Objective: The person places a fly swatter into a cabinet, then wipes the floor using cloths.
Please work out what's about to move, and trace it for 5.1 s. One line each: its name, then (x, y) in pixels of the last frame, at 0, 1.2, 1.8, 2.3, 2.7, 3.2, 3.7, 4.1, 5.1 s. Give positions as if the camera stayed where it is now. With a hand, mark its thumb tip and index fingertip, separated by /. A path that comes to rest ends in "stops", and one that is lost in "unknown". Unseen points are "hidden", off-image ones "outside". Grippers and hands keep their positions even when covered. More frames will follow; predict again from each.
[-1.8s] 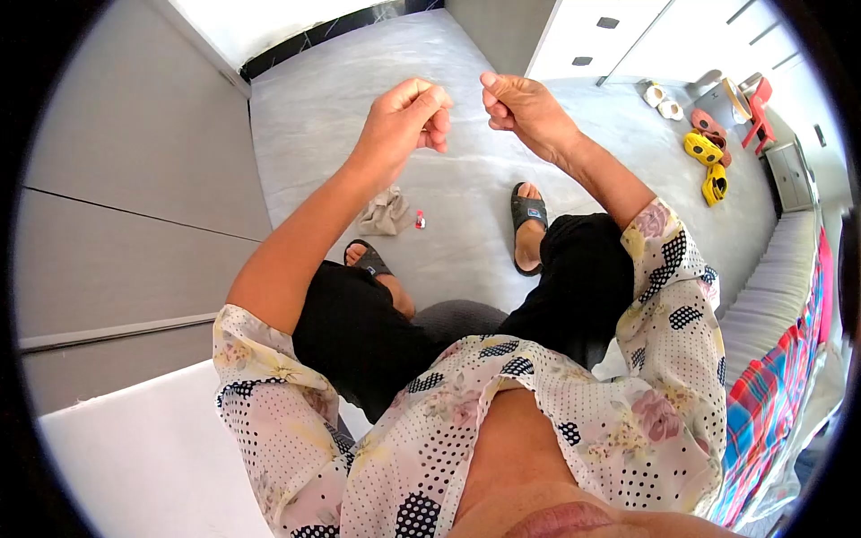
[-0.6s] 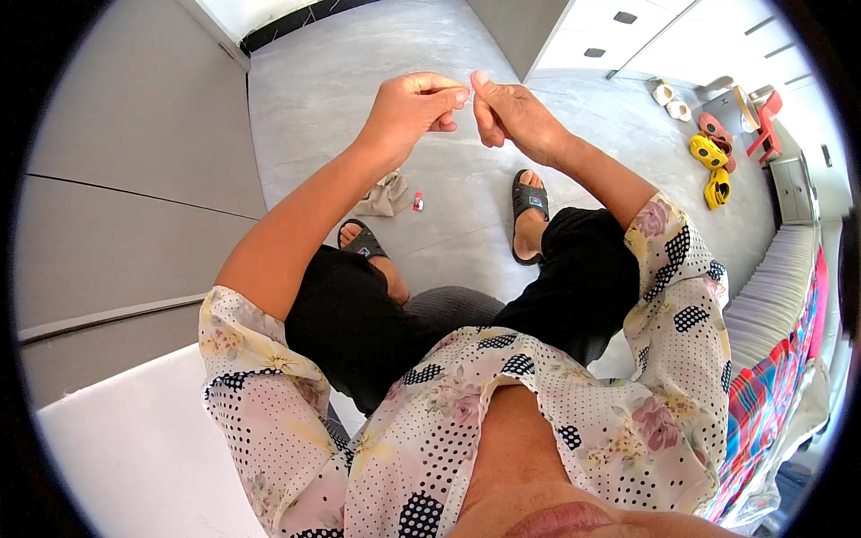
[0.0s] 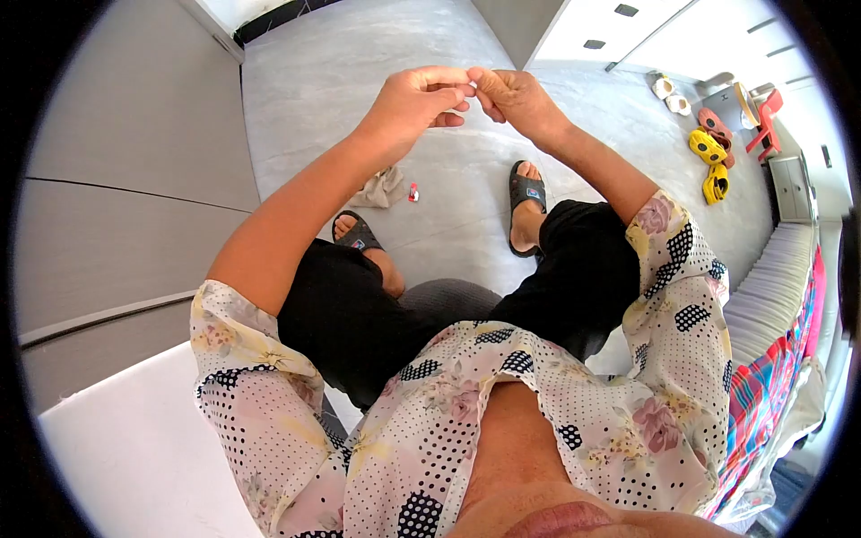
left hand: (462, 91)/(473, 83) (454, 88)/(456, 88) (462, 105)/(455, 104) (435, 57)/(452, 80) (419, 41)/(449, 70) (415, 36)/(445, 56) (420, 24)/(443, 46) (372, 60)/(397, 74) (344, 196)/(356, 192)
right hand: (471, 70)/(491, 111) (482, 116)/(492, 122) (466, 98)/(463, 107) (472, 85)/(462, 83) (469, 80)/(465, 82) (463, 91)/(460, 102) (547, 72)/(540, 73) (578, 230)/(589, 205) (644, 228)/(664, 234)

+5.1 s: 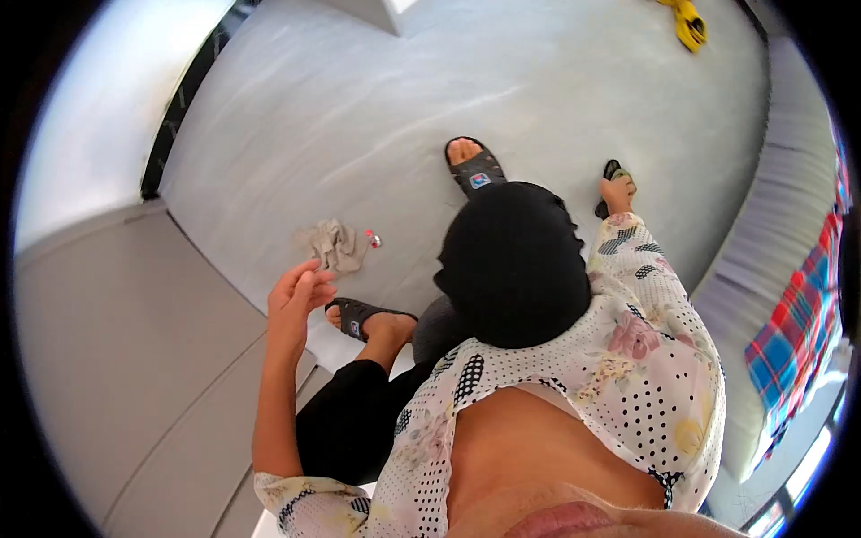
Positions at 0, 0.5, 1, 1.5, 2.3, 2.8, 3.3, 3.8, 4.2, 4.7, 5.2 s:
beige cloth: (332, 246) (332, 246) (332, 246) (332, 287) (338, 285) (331, 270) (337, 285) (333, 282) (318, 295) (300, 307) (295, 285)
olive green and black cloth: (615, 179) (443, 110) (490, 72) (588, 53) (408, 128) (427, 120) (557, 21) (386, 183) (450, 118) (421, 115) (390, 155)
left hand: (307, 272)/(318, 263) (338, 281)/(342, 270) (340, 288)/(326, 260) (359, 312)/(339, 291) (360, 295)/(348, 284) (341, 279)/(338, 273) (347, 295)/(344, 288) (342, 288)/(337, 285) (306, 304)/(305, 305) (289, 306)/(281, 304) (311, 293)/(293, 283)
right hand: (605, 181)/(627, 178) (447, 114)/(434, 109) (507, 68)/(497, 53) (580, 41)/(589, 32) (410, 143)/(391, 137) (429, 106)/(422, 94) (552, 29)/(558, 12) (398, 193)/(379, 194) (451, 117)/(447, 104) (433, 126)/(420, 115) (398, 150)/(387, 133)

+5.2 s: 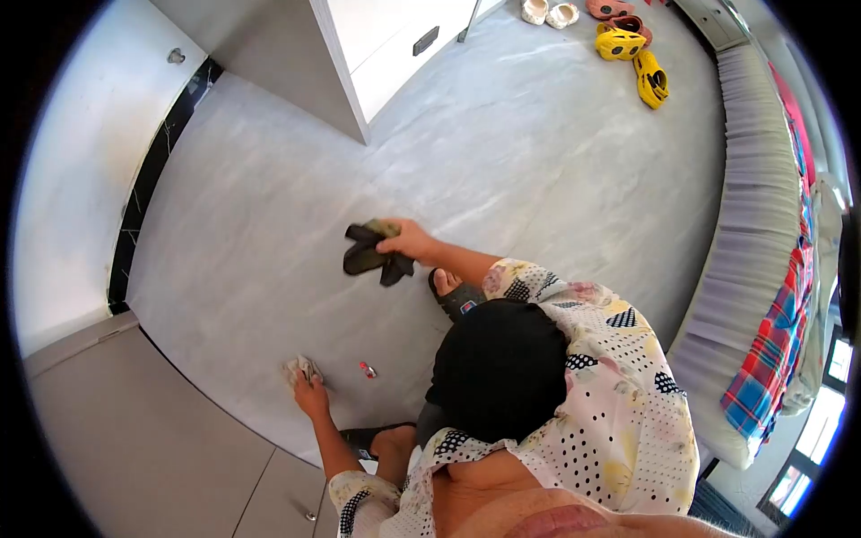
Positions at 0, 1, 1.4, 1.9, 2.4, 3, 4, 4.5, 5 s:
beige cloth: (300, 370) (311, 375) (309, 390) (323, 385) (338, 359) (477, 380) (436, 415) (339, 418) (259, 418)
olive green and black cloth: (374, 252) (362, 281) (411, 248) (361, 345) (319, 322) (338, 328) (414, 267) (424, 244) (343, 179)
left hand: (316, 376)/(297, 367) (318, 384)/(304, 368) (313, 396)/(302, 381) (326, 390)/(315, 379) (338, 359)/(328, 349) (473, 385)/(474, 377) (434, 421)/(432, 410) (331, 419)/(329, 411) (270, 416)/(255, 410)
right hand: (380, 247)/(369, 230) (384, 279)/(364, 285) (420, 247)/(414, 229) (367, 338)/(355, 328) (291, 316)/(277, 309) (329, 321)/(317, 315) (416, 262)/(409, 245) (428, 237)/(420, 218) (359, 204)/(343, 166)

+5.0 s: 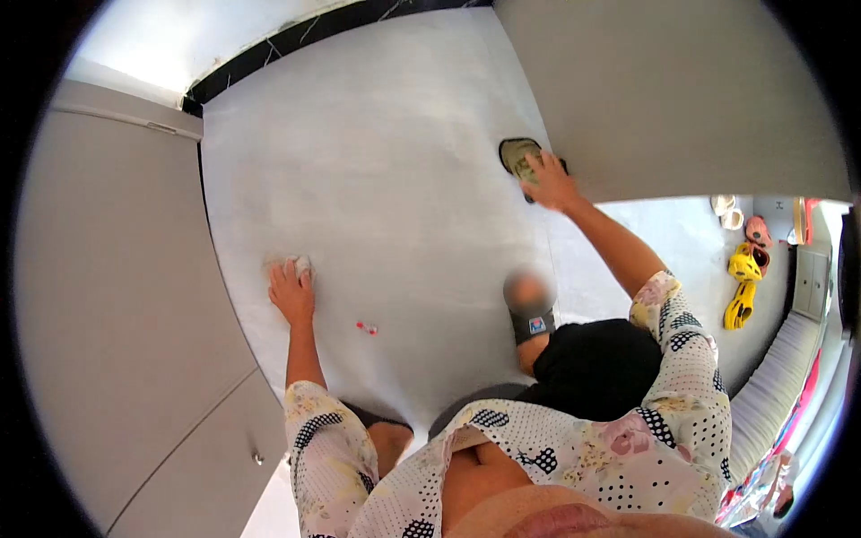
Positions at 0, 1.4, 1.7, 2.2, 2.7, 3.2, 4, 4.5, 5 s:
beige cloth: (289, 270) (98, 208) (78, 209) (121, 267) (161, 239) (156, 267) outside outside (179, 68)
olive green and black cloth: (526, 161) outside (121, 28) (162, 177) (258, 49) (261, 57) outside outside (273, 5)
left hand: (304, 275)/(290, 261) (110, 220)/(105, 187) (85, 221)/(84, 189) (135, 274)/(127, 249) (181, 249)/(169, 218) (178, 271)/(163, 239) outside (243, 6)/outside (181, 74)/(179, 66)
right hand: (524, 184)/(531, 154) outside (120, 36)/(119, 31) (159, 163)/(169, 150) (261, 65)/(255, 52) (269, 66)/(263, 50) outside (259, 8)/outside (271, 19)/(272, 4)

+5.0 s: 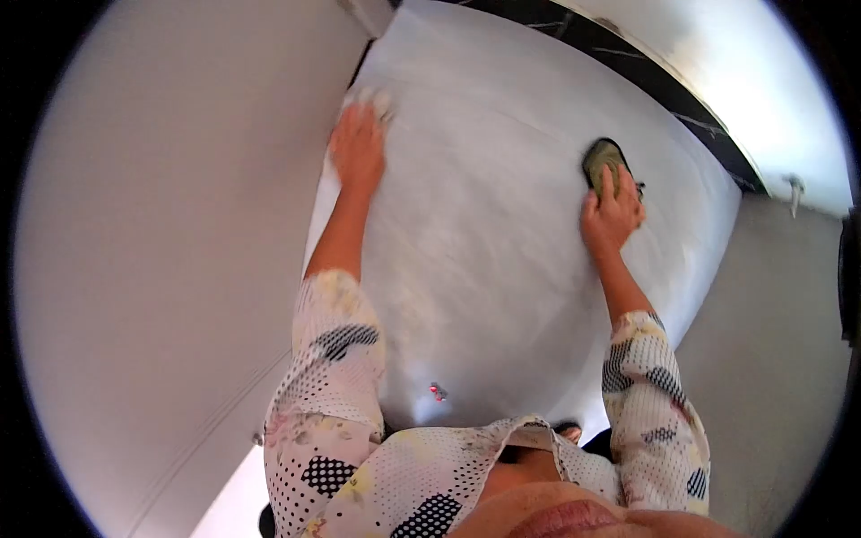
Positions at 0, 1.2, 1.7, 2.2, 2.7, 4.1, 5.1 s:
beige cloth: (369, 110) (543, 430) (527, 446) (526, 461) (529, 468) (538, 468) (562, 395)
olive green and black cloth: (608, 169) (587, 437) (630, 420) (673, 398) (756, 365) (728, 382) (637, 391)
left hand: (376, 128)/(368, 105) (542, 431)/(545, 432) (528, 447)/(525, 448) (526, 461)/(525, 463) (532, 468)/(526, 469) (539, 467)/(539, 470) (558, 401)/(560, 398)
right hand: (598, 194)/(608, 168) (592, 436)/(586, 439) (710, 378)/(719, 373) (672, 401)/(673, 400) (754, 363)/(764, 356) (725, 379)/(736, 377) (641, 391)/(639, 388)

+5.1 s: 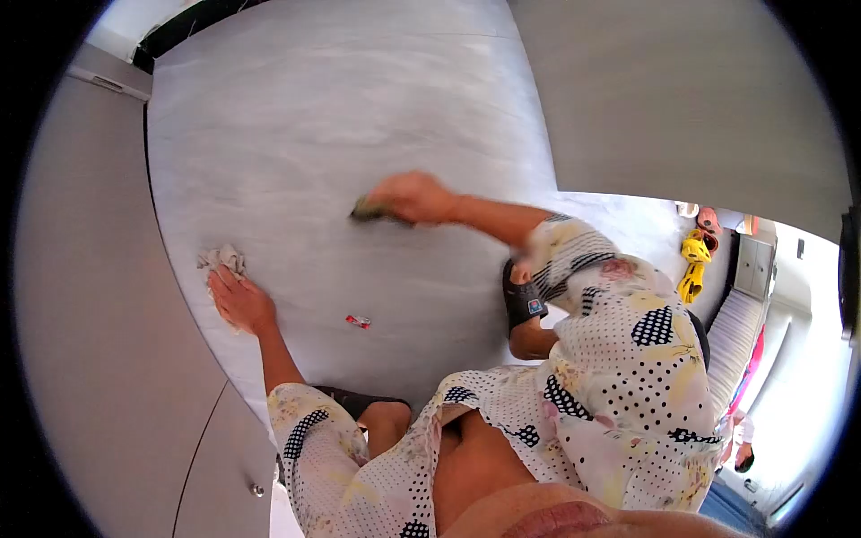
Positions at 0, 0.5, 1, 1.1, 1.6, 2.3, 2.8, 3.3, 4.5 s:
beige cloth: (222, 262) (232, 258) (361, 291) (370, 295) (315, 299) (296, 350) hidden hidden (307, 349)
olive green and black cloth: (377, 207) (458, 125) (389, 263) (433, 222) (448, 231) (495, 209) (537, 198) (357, 150) (494, 244)
left hand: (240, 279)/(219, 266) (246, 265)/(233, 255) (351, 300)/(357, 286) (356, 301)/(362, 288) (303, 312)/(307, 295) (289, 350)/(289, 334) (368, 368)/(363, 362) (416, 383)/(416, 377) (296, 350)/(294, 339)
right hand: (389, 203)/(374, 200) (445, 138)/(445, 119) (394, 259)/(381, 248) (437, 212)/(431, 200) (457, 249)/(444, 233) (500, 201)/(507, 186) (530, 191)/(542, 181) (359, 163)/(344, 145) (499, 233)/(502, 225)

